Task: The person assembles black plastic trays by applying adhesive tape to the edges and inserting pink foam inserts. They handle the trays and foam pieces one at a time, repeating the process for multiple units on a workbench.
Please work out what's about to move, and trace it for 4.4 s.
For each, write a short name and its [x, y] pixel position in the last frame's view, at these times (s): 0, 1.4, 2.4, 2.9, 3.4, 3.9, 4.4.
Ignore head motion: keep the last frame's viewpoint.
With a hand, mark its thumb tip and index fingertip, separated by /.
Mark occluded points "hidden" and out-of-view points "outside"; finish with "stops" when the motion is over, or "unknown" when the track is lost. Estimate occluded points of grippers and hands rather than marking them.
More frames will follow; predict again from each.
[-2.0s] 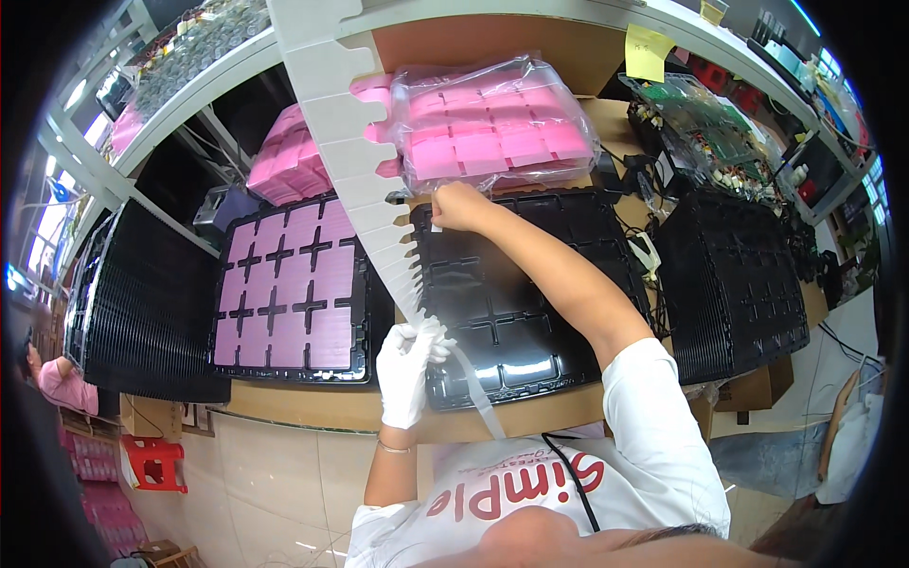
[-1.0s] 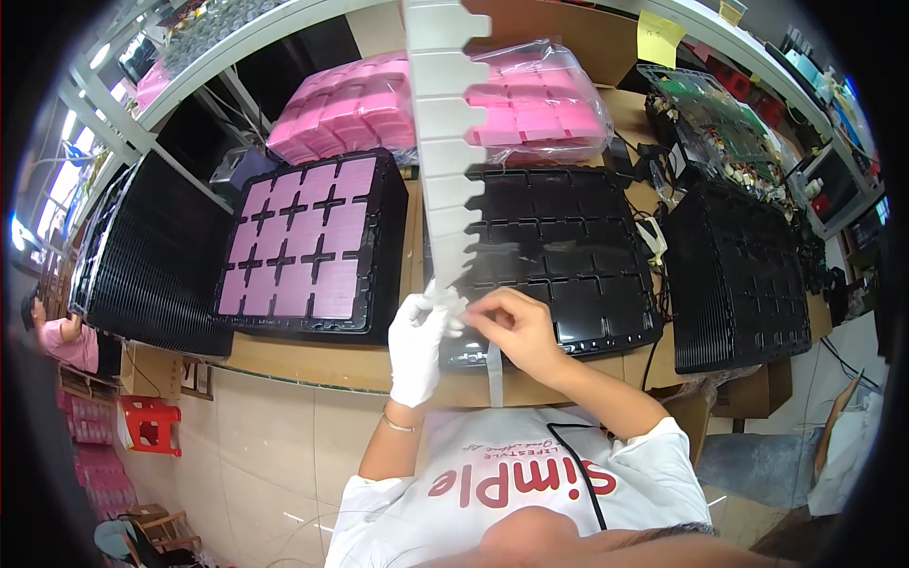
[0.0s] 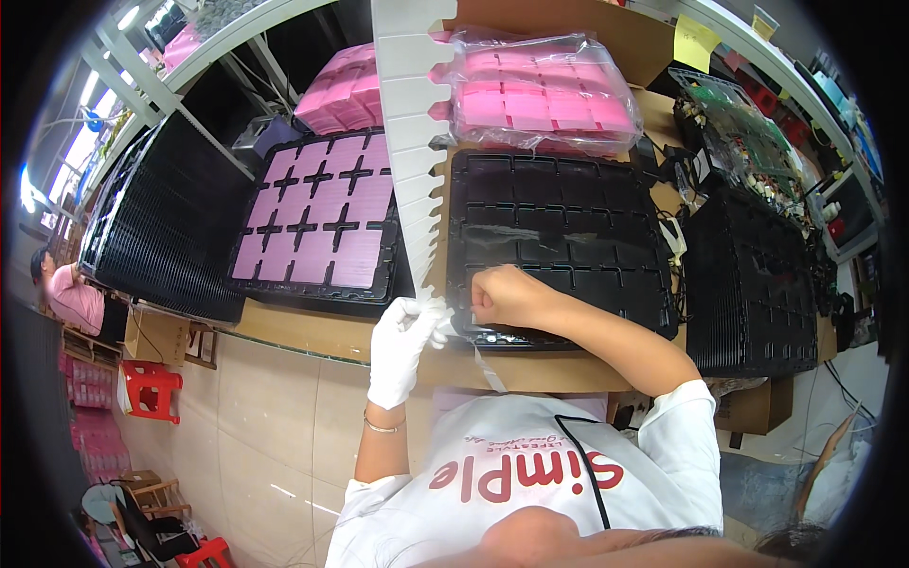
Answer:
long white notched adhesive tape strip: [413, 192] [414, 191] [442, 162] [432, 158] [434, 160] [440, 154] [508, 147]
small white tape piece: hidden hidden [598, 244] [612, 186] [612, 186] [645, 189] hidden
left hand: [435, 308]/[434, 308] [438, 307]/[434, 309] [536, 256]/[528, 260] [528, 265]/[519, 268] [528, 267]/[520, 267] [536, 260]/[528, 260] [567, 278]/[565, 277]
right hand: [479, 313]/[484, 305] [485, 324]/[490, 314] [608, 248]/[612, 242] [614, 185]/[618, 182] [616, 184]/[617, 182] [646, 182]/[642, 184] [574, 303]/[575, 294]

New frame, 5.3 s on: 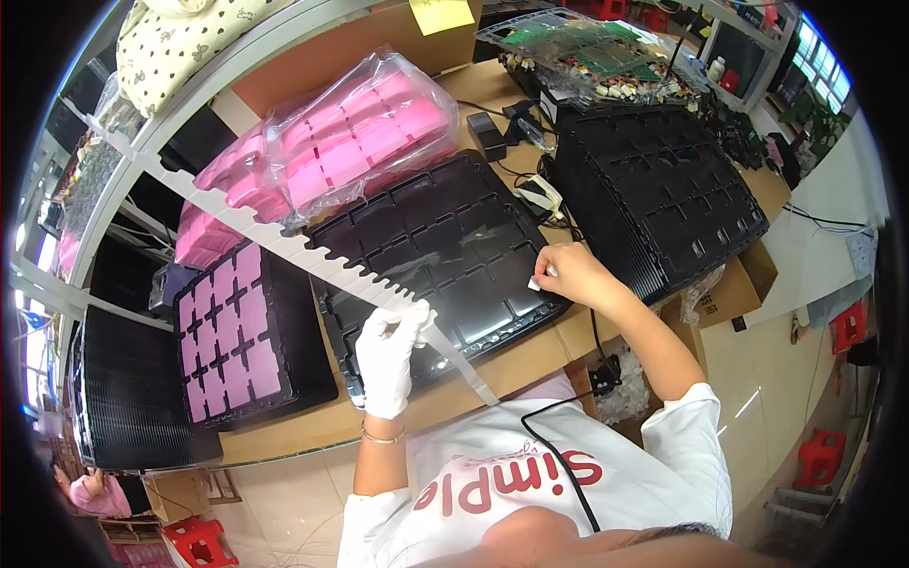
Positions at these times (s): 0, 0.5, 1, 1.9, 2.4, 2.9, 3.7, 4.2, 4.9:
long white notched adhesive tape strip: [298, 253] [291, 258] [277, 293] [273, 324] [279, 336] [281, 336] [265, 362] [213, 301] [213, 301]
pink foam insert sheet: [362, 138] [362, 138] [362, 138] [362, 138] [362, 138] [362, 138] [362, 138] [354, 134] [375, 176]
small white tape piece: [534, 284] [535, 283] [549, 303] [533, 277] [534, 276] [540, 291] hidden hidden hidden
left hand: [417, 311]/[416, 310] [413, 316]/[411, 313] [413, 353]/[410, 356] [420, 382]/[416, 381] [418, 384]/[413, 380] [419, 384]/[415, 386] [422, 453]/[414, 446] [337, 449]/[327, 447] [242, 238]/[305, 222]
right hand: [538, 279]/[544, 275] [537, 277]/[545, 273] [557, 301]/[560, 298] [533, 277]/[542, 270] [534, 276]/[543, 271] [548, 294]/[550, 291] [735, 325]/[740, 318] [398, 143]/[390, 135] [444, 145]/[462, 128]

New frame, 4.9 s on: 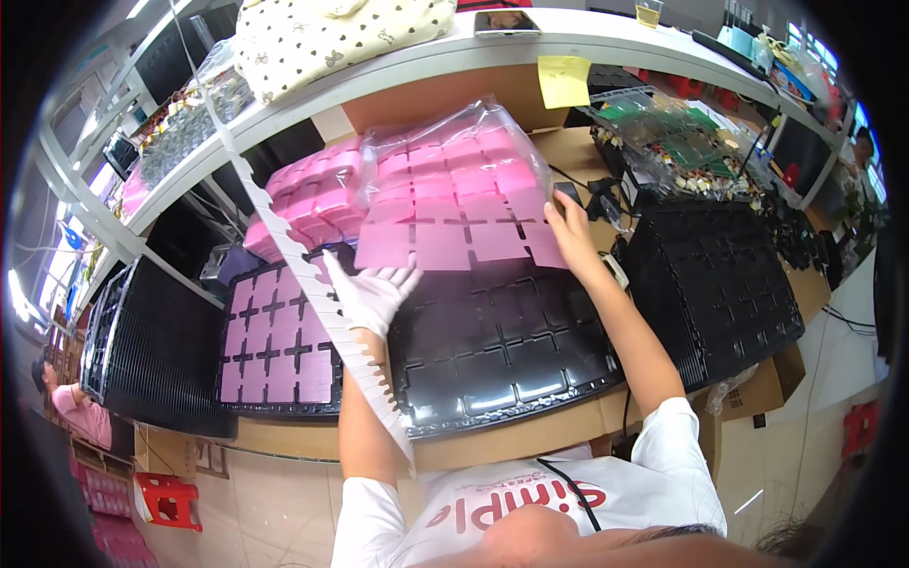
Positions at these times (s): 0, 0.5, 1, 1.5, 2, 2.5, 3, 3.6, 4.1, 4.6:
long white notched adhesive tape strip: [320, 295] [320, 295] [320, 295] [320, 295] [320, 295] [320, 295] [320, 295] [320, 295] [320, 295] [361, 340]
black plastic tray: [500, 334] [500, 334] [500, 334] [500, 334] [500, 334] [494, 334] [491, 324] [277, 334] [272, 342] [272, 343]
pink foam insert sheet: [457, 227] [484, 301] [488, 328] [492, 325] [488, 322] [492, 328] [490, 314] [276, 331] [269, 340] [269, 342]
left hand: [318, 254]/[379, 253] [415, 356]/[390, 339] [424, 377]/[387, 357] [422, 301]/[408, 281] [413, 296]/[401, 281] [418, 419]/[416, 408] [400, 393]/[379, 369] [205, 398]/[201, 393] [355, 398]/[353, 375] [458, 435]/[449, 403]
right hand: [527, 212]/[543, 196] [576, 311]/[584, 287] [583, 335]/[596, 311] [541, 272]/[542, 252] [543, 262]/[545, 250] [599, 377]/[593, 362] [609, 346]/[610, 310] [613, 356]/[607, 322] [580, 370]/[570, 334] [489, 408]/[481, 386]

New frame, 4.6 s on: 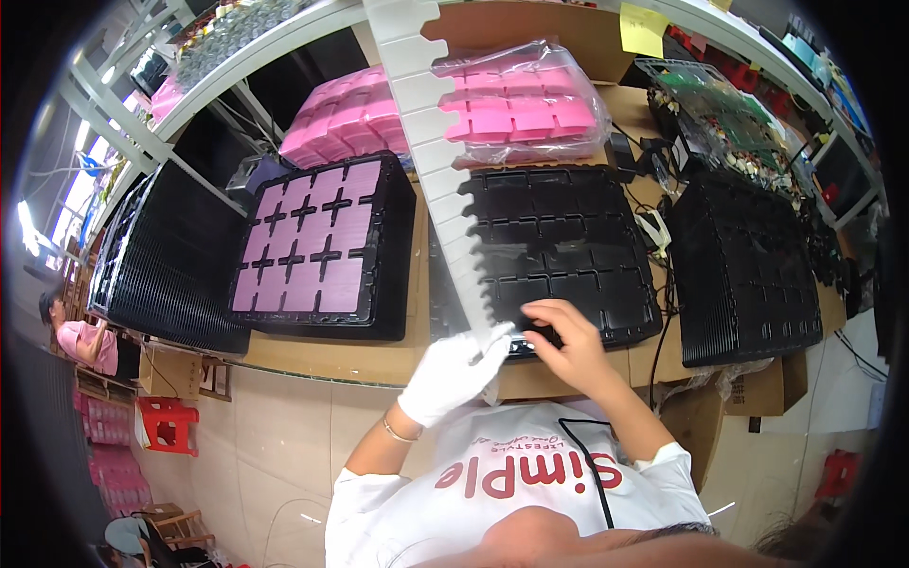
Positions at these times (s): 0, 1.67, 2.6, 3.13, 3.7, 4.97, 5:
long white notched adhesive tape strip: [449, 213] [337, 179] [391, 160] [396, 159] [395, 165] [364, 223] [353, 226]
left hand: [499, 357]/[492, 323] [428, 287]/[431, 287] [438, 288]/[442, 289] [440, 290]/[443, 288] [436, 292]/[439, 290] [423, 332]/[421, 327] [422, 335]/[420, 329]
right hand: [533, 334]/[530, 309] [462, 192]/[465, 188] [467, 189]/[472, 185] [468, 193]/[471, 194] [466, 189]/[469, 187] [464, 332]/[467, 327] [465, 329]/[468, 324]

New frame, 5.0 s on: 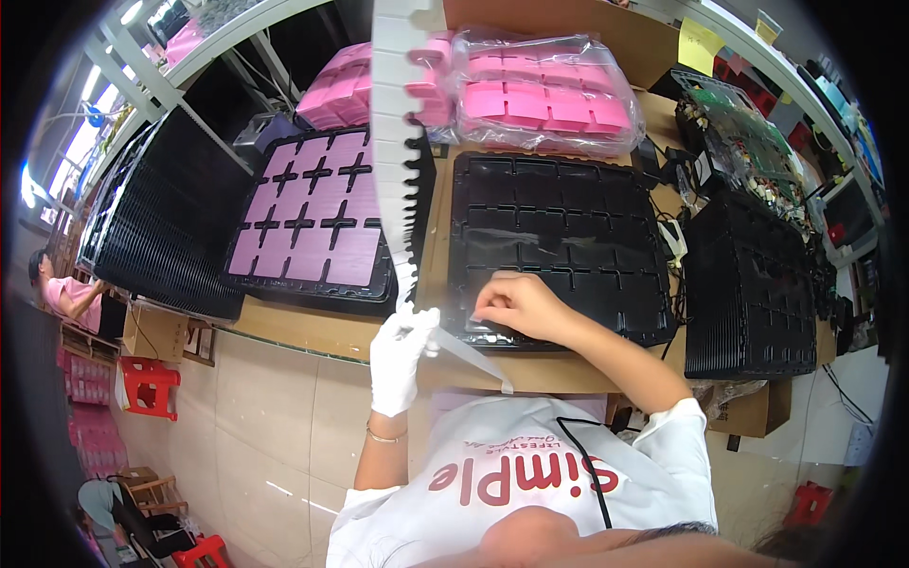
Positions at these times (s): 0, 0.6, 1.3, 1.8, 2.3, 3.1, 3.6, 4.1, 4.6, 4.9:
long white notched adhesive tape strip: [389, 192] [437, 192] [409, 186] [451, 169] [393, 159] [411, 148] [412, 148] [456, 158] [467, 160] [464, 151]
small white tape piece: [474, 318] [478, 316] [517, 309] hidden hidden hidden hidden hidden hidden hidden
small white tape piece: hidden hidden hidden [537, 311] [621, 188] [614, 191] [619, 188] hidden hidden hidden
small white tape piece: hidden hidden hidden hidden hidden hidden hidden [545, 301] [589, 331] [637, 315]
left hand: [435, 318]/[432, 312] [457, 323]/[449, 330] [464, 316]/[455, 306] [527, 286]/[521, 285] [510, 278]/[504, 274] [511, 288]/[505, 280] [514, 287]/[507, 278] [543, 295]/[537, 292] [551, 299]/[547, 298] [551, 301]/[546, 302]
right hand: [480, 316]/[483, 311] [479, 311]/[485, 302] [511, 299]/[503, 302] [542, 315]/[546, 310] [619, 189]/[624, 190] [614, 186]/[622, 183] [626, 186]/[626, 186] [558, 302]/[553, 299] [602, 335]/[604, 326] [643, 312]/[647, 312]

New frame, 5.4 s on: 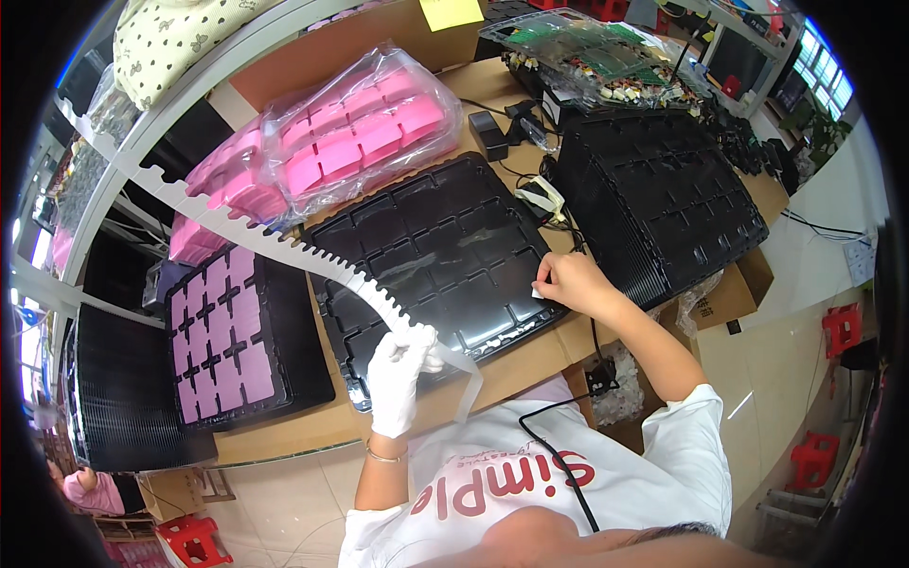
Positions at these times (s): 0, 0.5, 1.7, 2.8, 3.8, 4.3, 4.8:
long white notched adhesive tape strip: [290, 254] [286, 263] [297, 265] [299, 268] [294, 293] [210, 277] [210, 277]
left hand: [427, 335]/[425, 336] [427, 337]/[425, 334] [427, 343]/[426, 340] [429, 344]/[426, 338] [444, 426]/[438, 407] [365, 312]/[361, 308] [375, 195]/[369, 200]
right hand: [540, 288]/[547, 284] [544, 296]/[546, 290] [537, 285]/[545, 277] [539, 284]/[547, 279] [651, 390]/[659, 384] [475, 221]/[475, 215] [394, 147]/[390, 142]

